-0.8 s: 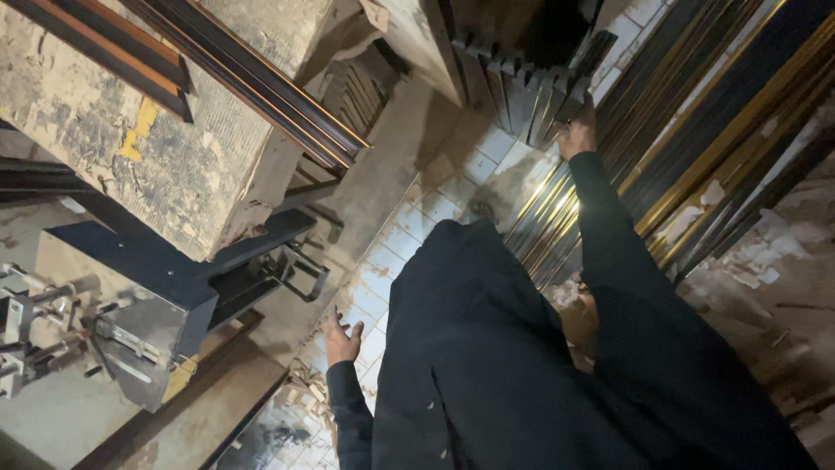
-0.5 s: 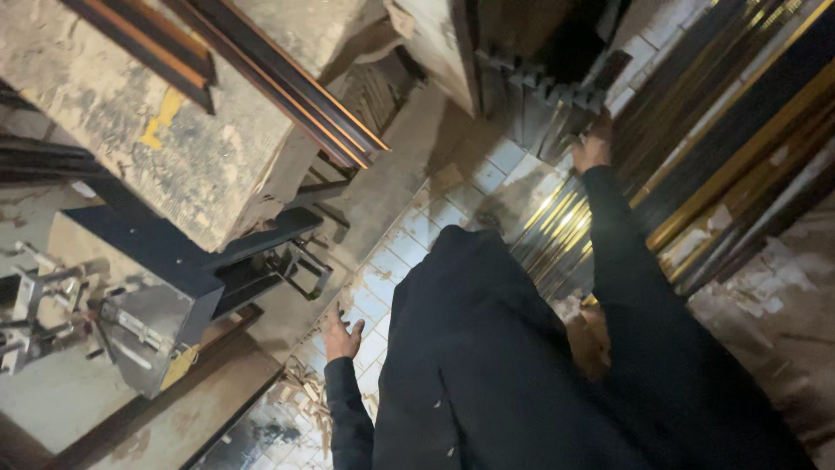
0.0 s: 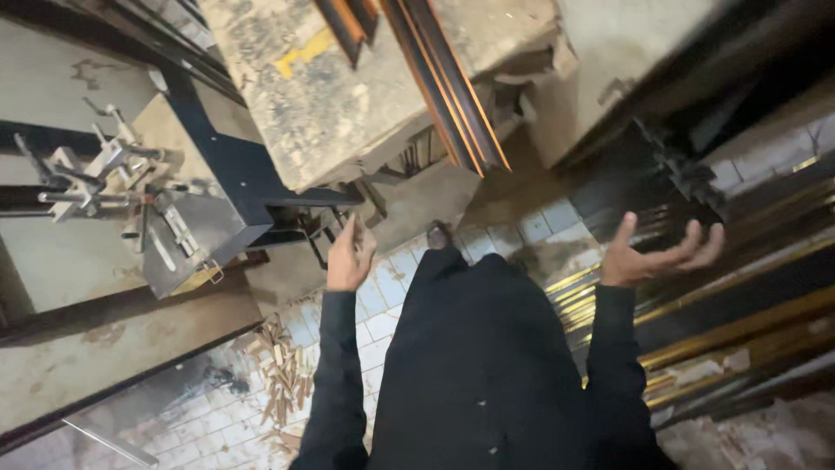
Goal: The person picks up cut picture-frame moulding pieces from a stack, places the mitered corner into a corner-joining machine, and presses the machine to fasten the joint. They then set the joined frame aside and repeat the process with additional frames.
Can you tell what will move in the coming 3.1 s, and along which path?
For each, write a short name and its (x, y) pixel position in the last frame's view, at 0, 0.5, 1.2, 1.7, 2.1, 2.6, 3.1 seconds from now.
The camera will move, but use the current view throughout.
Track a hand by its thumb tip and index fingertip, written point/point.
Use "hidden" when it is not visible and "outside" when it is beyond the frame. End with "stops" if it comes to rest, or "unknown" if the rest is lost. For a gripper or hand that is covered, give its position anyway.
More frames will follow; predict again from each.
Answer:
short orange-and-black moulding piece: (364, 16) (364, 16) outside outside (302, 22) (339, 41) (345, 87)
long orange-and-black moulding piece: (457, 81) (457, 81) outside outside outside (460, 8) (467, 49)
left hand: (376, 242)/(354, 210) outside outside outside (337, 105)/(339, 83) (380, 140)/(368, 132) (386, 181)/(375, 165)
right hand: (634, 211)/(692, 221) (486, 171)/(527, 129) (477, 145)/(514, 111) (488, 157)/(528, 138) (553, 161)/(521, 178) (557, 201)/(559, 190) (559, 241)/(548, 221)

